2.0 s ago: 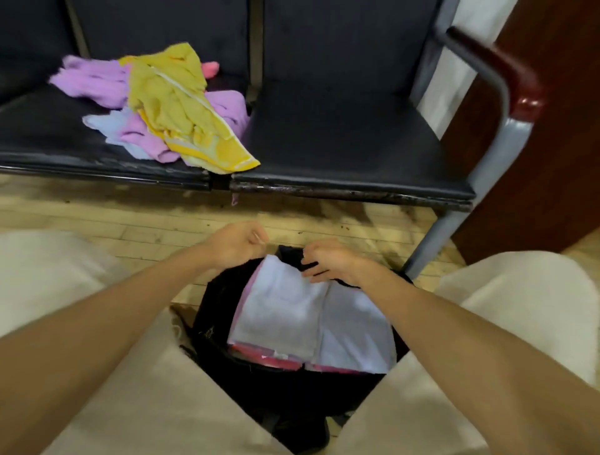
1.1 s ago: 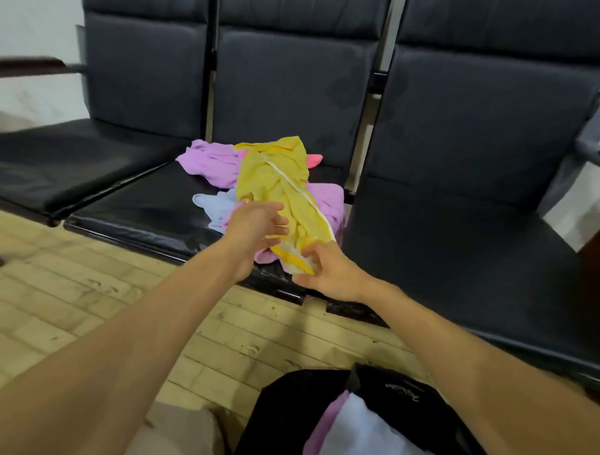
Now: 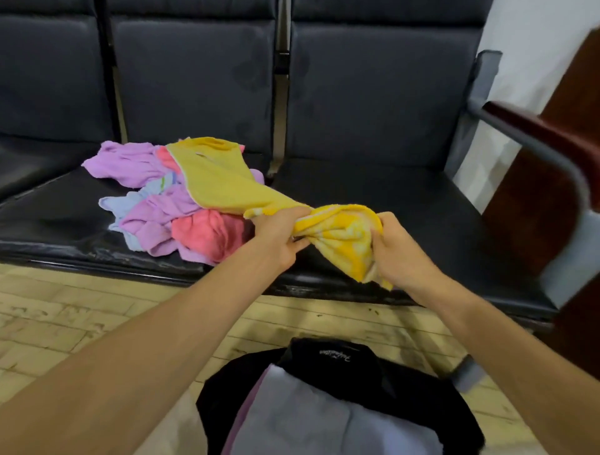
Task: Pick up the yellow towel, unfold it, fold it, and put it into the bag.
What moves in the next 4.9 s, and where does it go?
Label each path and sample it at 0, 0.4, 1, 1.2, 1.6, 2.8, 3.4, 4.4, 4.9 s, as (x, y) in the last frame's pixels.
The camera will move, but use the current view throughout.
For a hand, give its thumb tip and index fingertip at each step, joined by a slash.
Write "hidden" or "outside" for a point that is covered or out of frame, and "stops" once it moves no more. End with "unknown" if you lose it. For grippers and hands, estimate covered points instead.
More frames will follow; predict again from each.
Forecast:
yellow towel: (272, 202) (320, 225) (327, 248) (318, 252) (329, 250) (316, 284) (333, 268) (342, 276) (318, 231)
left hand: (312, 211)/(292, 205) (375, 274)/(373, 258) (322, 252)/(319, 247) (305, 234)/(302, 231) (312, 237)/(310, 237) (260, 292)/(275, 272) (267, 254)/(273, 256) (215, 153)/(242, 154) (109, 18)/(139, 24)
right hand: (363, 222)/(359, 224) (387, 246)/(384, 259) (357, 250)/(364, 263) (349, 258)/(352, 267) (368, 256)/(365, 258) (362, 256)/(369, 263) (421, 227)/(420, 226) (484, 190)/(462, 189) (572, 81)/(553, 93)

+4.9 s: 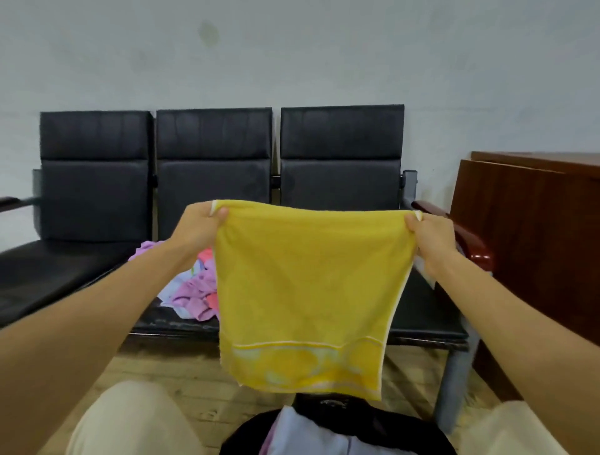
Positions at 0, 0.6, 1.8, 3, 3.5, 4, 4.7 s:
yellow towel: (309, 291) (322, 292) (326, 271) (337, 303) (340, 297) (337, 303) (335, 307)
left hand: (226, 210)/(238, 212) (225, 210)/(226, 216) (243, 197)/(241, 195) (301, 305)/(306, 293) (292, 284)/(296, 281) (274, 297)/(282, 300) (284, 306)/(264, 307)
right hand: (406, 217)/(404, 220) (411, 202)/(423, 211) (407, 194)/(410, 197) (375, 299)/(374, 292) (392, 280)/(387, 285) (405, 296)/(398, 298) (389, 306)/(410, 311)

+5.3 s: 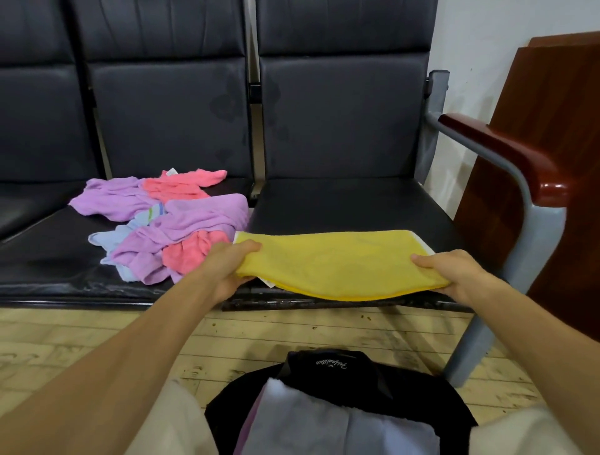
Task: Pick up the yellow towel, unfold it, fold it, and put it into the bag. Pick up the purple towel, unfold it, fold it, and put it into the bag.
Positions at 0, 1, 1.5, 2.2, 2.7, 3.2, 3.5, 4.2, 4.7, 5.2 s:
yellow towel: (337, 265) (415, 283) (354, 291) (393, 389) outside outside outside outside stops
left hand: (262, 246)/(261, 246) (419, 263)/(425, 275) (303, 285)/(297, 271) (358, 341)/(349, 338) (369, 427)/(360, 412) (355, 447)/(342, 434) outside/(344, 433) (275, 348)/(289, 325) (145, 268)/(156, 255) (147, 268)/(139, 270)
right hand: (407, 260)/(420, 263) (428, 241)/(405, 263) (372, 259)/(362, 248) (413, 334)/(398, 331) (434, 427)/(432, 394) outside/(440, 434) outside/(443, 430) (336, 341)/(332, 341) (210, 262)/(209, 251) (177, 278)/(174, 271)

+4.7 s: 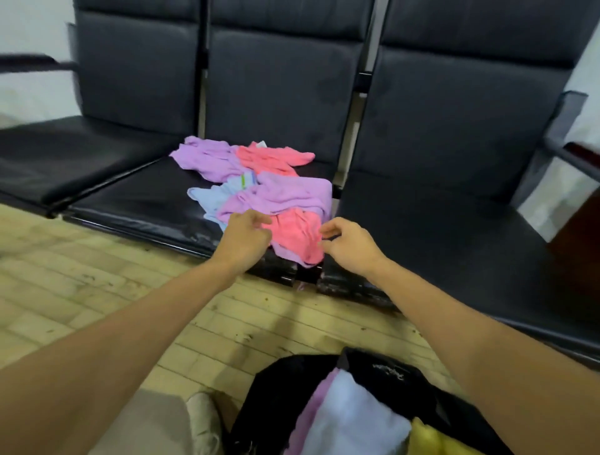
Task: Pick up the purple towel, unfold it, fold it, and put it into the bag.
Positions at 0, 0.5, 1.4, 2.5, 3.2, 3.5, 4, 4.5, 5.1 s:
purple towel: (277, 195) (277, 201) (279, 198) (393, 280) (381, 312) (383, 323) (388, 323) (391, 328) (404, 320)
left hand: (263, 233)/(271, 224) (252, 233)/(242, 233) (243, 186)/(247, 178) (376, 227)/(399, 242) (446, 282)/(452, 267) (446, 266)/(443, 279) (410, 275)/(418, 272) (414, 304)/(399, 278) (394, 282)/(401, 278)
right hand: (320, 243)/(317, 231) (278, 249)/(273, 242) (315, 197)/(291, 213) (474, 272)/(452, 263) (486, 294)/(454, 302) (479, 303)/(454, 290) (484, 312)/(475, 295) (477, 309)/(484, 297) (541, 303)/(545, 286)

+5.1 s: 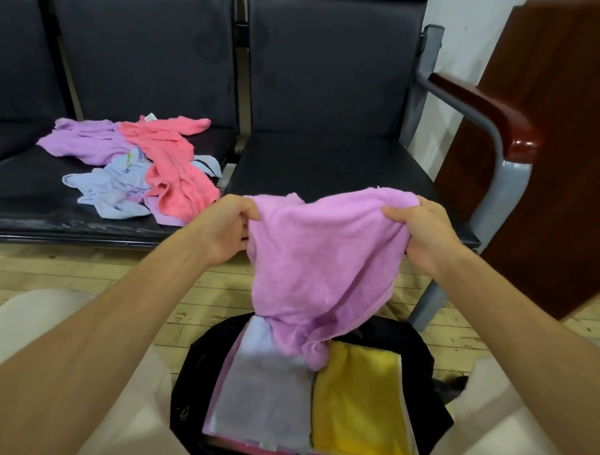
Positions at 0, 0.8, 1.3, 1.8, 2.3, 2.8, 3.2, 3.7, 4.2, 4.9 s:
purple towel: (323, 263) (320, 265) (320, 272) (330, 265) (315, 269) (293, 266) (286, 267) (302, 263) (302, 270) (317, 165)
left hand: (259, 220)/(259, 215) (220, 184)/(226, 195) (247, 246)/(232, 245) (241, 190)/(236, 206) (222, 179)/(215, 192) (195, 169)/(210, 175) (191, 161)/(199, 171) (177, 147)/(173, 158) (213, 177)/(221, 183) outside
right hand: (381, 212)/(384, 197) (382, 226)/(395, 217) (398, 238)/(415, 250) (405, 202)/(399, 208) (412, 216)/(409, 224) (387, 246)/(392, 257) (384, 260)/(385, 271) (389, 213)/(376, 211) (397, 215)/(391, 205) (532, 31)/(525, 8)

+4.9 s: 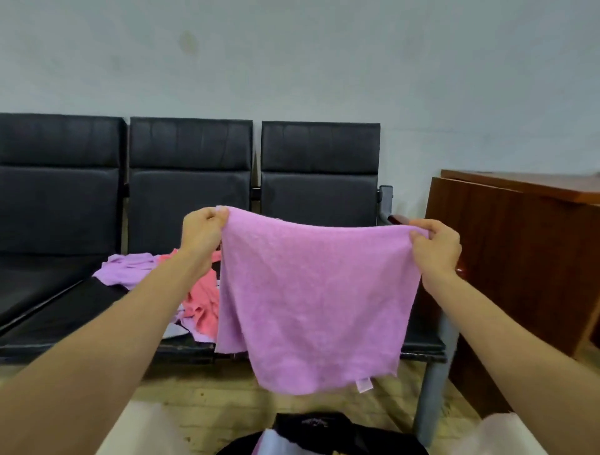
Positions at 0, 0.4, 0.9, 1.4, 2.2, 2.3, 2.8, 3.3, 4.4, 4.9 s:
purple towel: (319, 300) (323, 308) (324, 310) (332, 286) (326, 313) (325, 314) (324, 316) (320, 319) (325, 326) (343, 327)
left hand: (225, 207)/(231, 224) (232, 202)/(228, 204) (240, 225)/(235, 214) (250, 204)/(255, 212) (270, 289)/(269, 291) (266, 296)/(265, 299) (258, 293)/(261, 294) (259, 317)/(261, 322) (267, 311)/(266, 312) (318, 287)/(319, 289)
right hand: (418, 232)/(413, 221) (420, 222)/(412, 211) (406, 238)/(405, 220) (413, 215)/(409, 213) (383, 286)/(377, 286) (385, 294)/(381, 294) (395, 304)/(389, 300) (385, 334)/(385, 337) (377, 321)/(379, 322) (379, 314)/(375, 318)

